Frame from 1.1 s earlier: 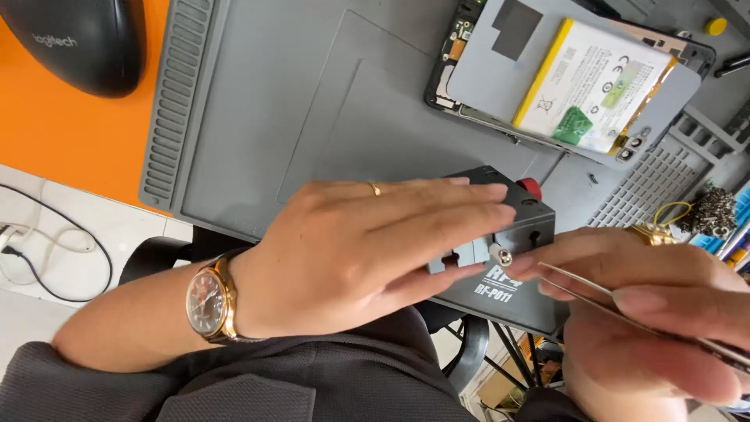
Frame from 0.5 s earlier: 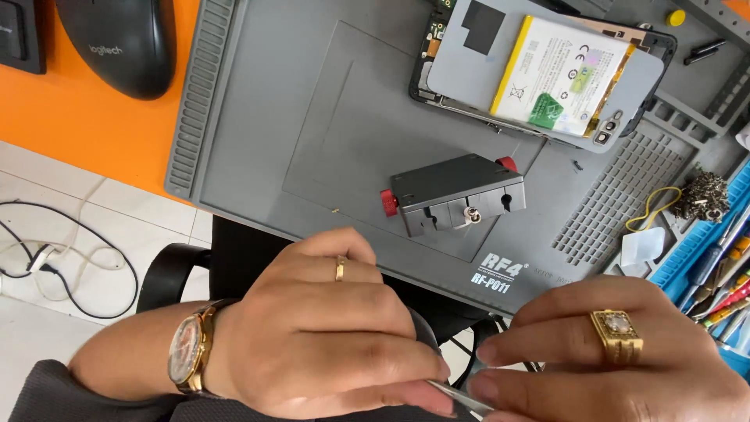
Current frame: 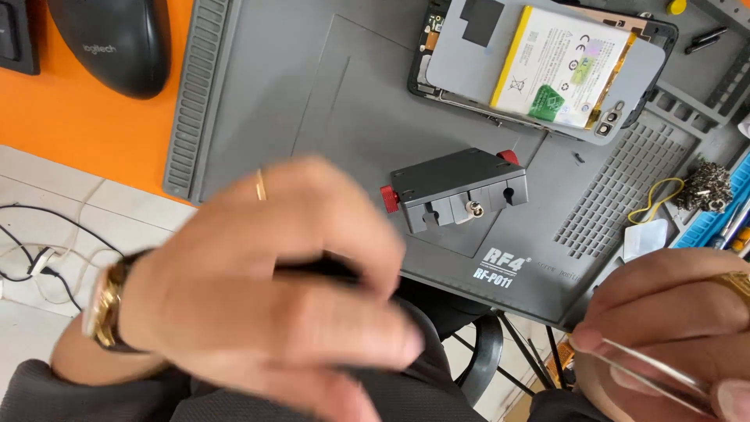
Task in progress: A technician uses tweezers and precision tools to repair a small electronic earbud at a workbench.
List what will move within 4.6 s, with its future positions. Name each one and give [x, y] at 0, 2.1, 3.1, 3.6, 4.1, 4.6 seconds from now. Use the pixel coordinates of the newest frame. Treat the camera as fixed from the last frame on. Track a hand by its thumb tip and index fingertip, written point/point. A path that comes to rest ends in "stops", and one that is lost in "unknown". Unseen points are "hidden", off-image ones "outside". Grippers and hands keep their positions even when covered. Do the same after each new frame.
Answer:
metal tweezers: [668, 381] [599, 303] [534, 275] [515, 268] [527, 288] [596, 282]
black clamp vise with red knobs: [455, 191] [458, 180] [465, 200] [466, 196] [463, 183] [461, 160]
white earbud: [475, 210] [485, 196] [483, 221] [482, 218] [477, 206] [475, 201]
left hand: [394, 345]/[383, 327] [445, 270]/[540, 194] [434, 318]/[530, 167] [435, 318]/[531, 166] [442, 306]/[530, 168] [474, 185]/[474, 195]
right hand: [724, 378]/[612, 367] [577, 324]/[603, 288] [535, 339]/[538, 286] [498, 324]/[511, 274] [533, 304]/[506, 251] [621, 316]/[559, 264]

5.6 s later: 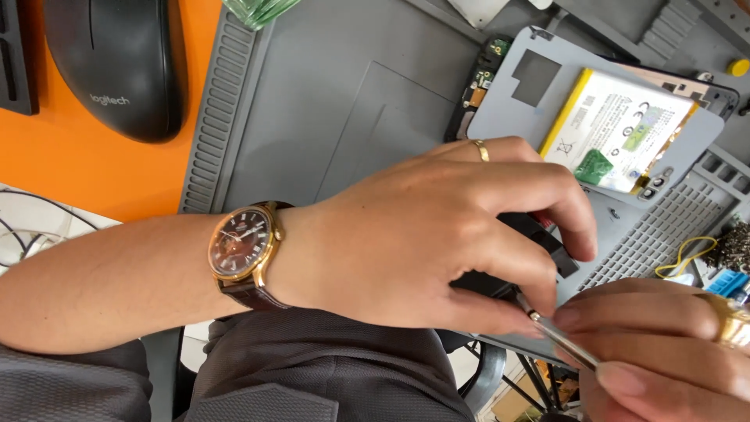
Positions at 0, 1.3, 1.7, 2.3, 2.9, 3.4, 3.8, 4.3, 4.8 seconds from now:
metal tweezers: [586, 356] hidden hidden [593, 389] [583, 383] [572, 381] [572, 380] [586, 381] [579, 381]
black clamp vise with red knobs: [518, 246] [538, 262] [535, 256] [534, 253] [532, 251] stops
white earbud: [527, 307] [537, 325] [533, 320] [533, 314] stops
left hand: [547, 333]/[529, 317] [538, 322]/[557, 314] [536, 312]/[528, 315] [540, 309]/[524, 312] [535, 310]/[522, 311] [535, 303]/[529, 310] [534, 303]/[529, 307] [534, 301]/[525, 307] [531, 299]/[519, 308]

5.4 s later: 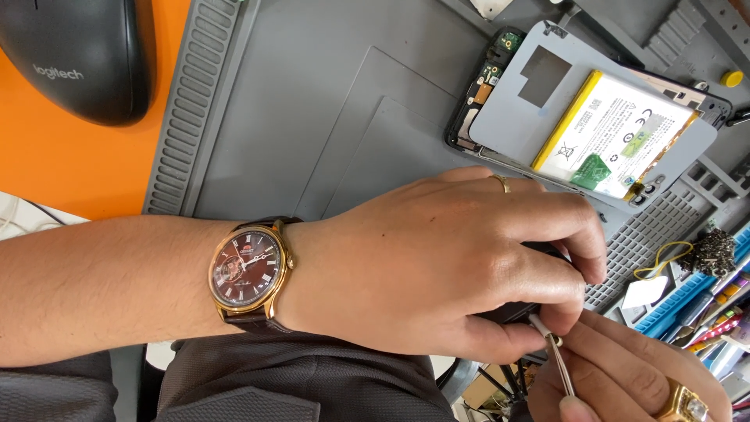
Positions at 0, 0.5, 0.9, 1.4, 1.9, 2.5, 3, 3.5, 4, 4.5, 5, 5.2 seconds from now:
metal tweezers: [568, 384] [584, 393] [581, 391] [590, 379] [627, 361] [631, 361] [629, 361] [629, 362] [629, 362] [626, 360] [592, 370] [588, 376]
left hand: [543, 325]/[536, 325] [543, 321]/[529, 325] [541, 326]/[530, 327] [537, 322]/[526, 325] [540, 326]/[515, 325] [538, 331]/[516, 328] [535, 335]/[514, 329] [536, 330]/[516, 327] [535, 330]/[514, 329] [532, 334]/[515, 328] [530, 322]/[509, 326] [525, 331]/[508, 332]
right hand: [553, 396]/[568, 324] [543, 406]/[567, 327] [577, 397]/[561, 332] [605, 383]/[554, 344] [694, 393]/[626, 362] [701, 400]/[624, 361] [715, 397]/[633, 362] [710, 391]/[630, 358] [693, 393]/[623, 363] [709, 386]/[629, 365] [560, 380]/[624, 380] [560, 398]/[608, 389]

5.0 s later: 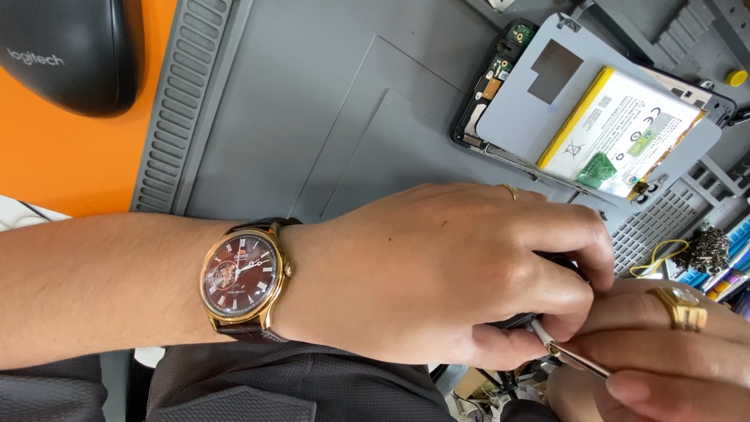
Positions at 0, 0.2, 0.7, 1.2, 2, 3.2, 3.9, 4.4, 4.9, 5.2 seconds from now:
metal tweezers: [600, 372] [594, 377] [614, 385] [626, 388] [629, 383] [724, 354] outside outside [667, 371] [630, 373]
black clamp vise with red knobs: [548, 267] [552, 271] [548, 281] [546, 280] [550, 280] [540, 293] [540, 293] [561, 289] [562, 281] [562, 280]
white earbud: [543, 335] [543, 337] [538, 349] [538, 349] [541, 349] [555, 323] [555, 323] [559, 331] stops
left hand: [544, 327]/[524, 331] [539, 336]/[522, 337] [518, 342]/[519, 350] [518, 342]/[510, 352] [522, 338]/[511, 349] [661, 328]/[624, 313] outside/[610, 400] [589, 344]/[595, 337] [573, 326]/[576, 335] [573, 333]/[565, 325]
right hand: [568, 381]/[632, 382] [566, 398]/[614, 390] [604, 411]/[614, 386] [658, 415]/[617, 387] [686, 413]/[639, 388] [692, 373]/[674, 316] outside/[701, 303] outside [737, 415]/[662, 362] [645, 393]/[627, 365]

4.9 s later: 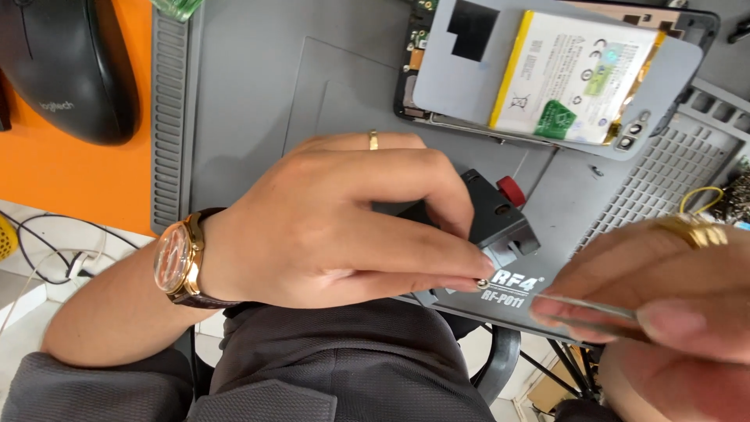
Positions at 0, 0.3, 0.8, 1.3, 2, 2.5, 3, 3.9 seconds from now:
metal tweezers: [627, 319] [606, 331] [546, 329] [552, 317] [552, 321] [522, 334] [580, 311] [542, 340]
black clamp vise with red knobs: [483, 229] [478, 227] [472, 231] [473, 227] [473, 226] [470, 225] stops
left hand: [464, 263]/[479, 275] [458, 268]/[466, 266] [445, 269]/[462, 267] [453, 271]/[461, 265] [451, 269]/[461, 265] [442, 267]/[453, 264] [443, 266]/[458, 270] [440, 271]/[450, 263]
right hand: [700, 359]/[627, 312] [624, 353]/[599, 322] [562, 386]/[543, 341] [581, 361]/[563, 325] [575, 369]/[570, 328] [530, 364]/[519, 323] [599, 328]/[570, 298] [535, 361]/[518, 310]

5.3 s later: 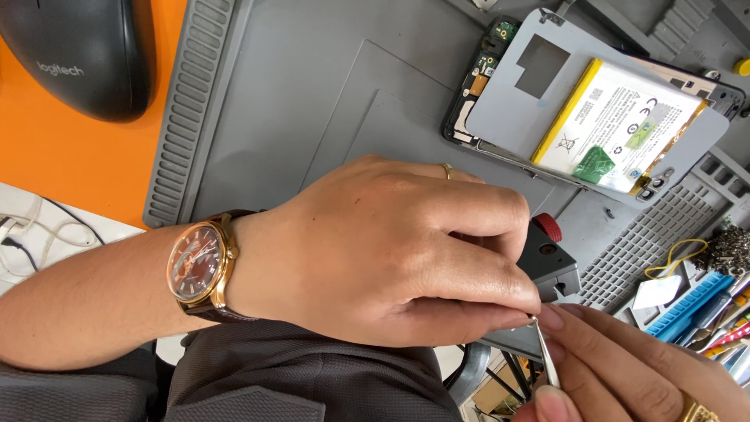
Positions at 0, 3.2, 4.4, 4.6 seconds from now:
metal tweezers: [552, 375] outside [632, 376] [561, 391]
black clamp vise with red knobs: [532, 263] [498, 275] [458, 307] [448, 316]
white earbud: [532, 318] [500, 275] [453, 310] [448, 319]
left hand: [521, 309]/[524, 304] [479, 353]/[496, 208] [446, 328]/[454, 286] [434, 302]/[445, 295]
right hand: [540, 394]/[538, 331] outside [662, 361]/[551, 350] [575, 399]/[521, 354]

